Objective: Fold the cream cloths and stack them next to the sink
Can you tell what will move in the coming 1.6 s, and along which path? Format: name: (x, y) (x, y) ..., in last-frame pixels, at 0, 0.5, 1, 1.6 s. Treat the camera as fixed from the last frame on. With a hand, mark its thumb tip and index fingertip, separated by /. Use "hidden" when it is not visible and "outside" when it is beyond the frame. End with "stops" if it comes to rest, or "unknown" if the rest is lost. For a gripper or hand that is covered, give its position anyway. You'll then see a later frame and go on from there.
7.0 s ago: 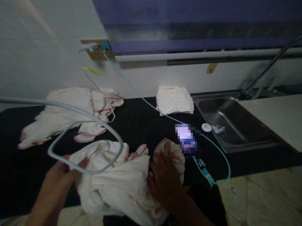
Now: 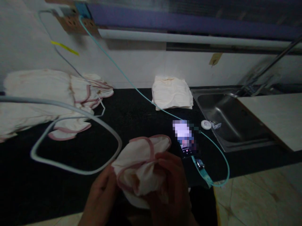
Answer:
cream long-sleeved shirt with pink trim: (141, 169) (95, 191) (128, 197) (161, 190)
right hand: (149, 187)/(160, 163) (166, 201)/(154, 190) (165, 207)/(159, 198) (170, 193)/(165, 176)

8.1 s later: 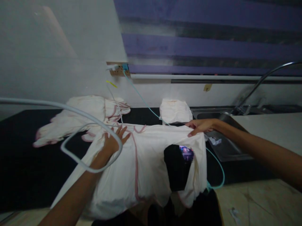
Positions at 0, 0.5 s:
right hand: (190, 139)/(186, 136) (203, 132)/(201, 130)

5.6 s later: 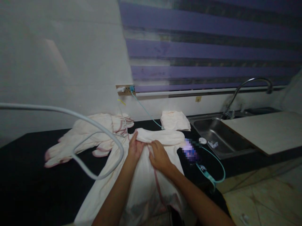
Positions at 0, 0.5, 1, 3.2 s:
cream long-sleeved shirt with pink trim: (149, 171) (144, 173) (146, 172) (144, 175)
left hand: (138, 133)/(139, 130) (124, 142)/(125, 141) (123, 141)/(111, 138) (102, 177)/(107, 174)
right hand: (151, 153)/(148, 144) (157, 152)/(158, 146) (168, 148)/(167, 144) (149, 154)/(149, 146)

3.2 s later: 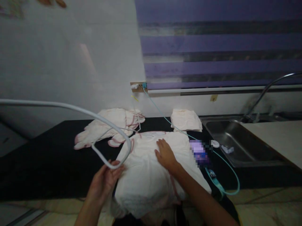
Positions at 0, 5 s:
right hand: (156, 151)/(157, 143) (146, 150)/(145, 144)

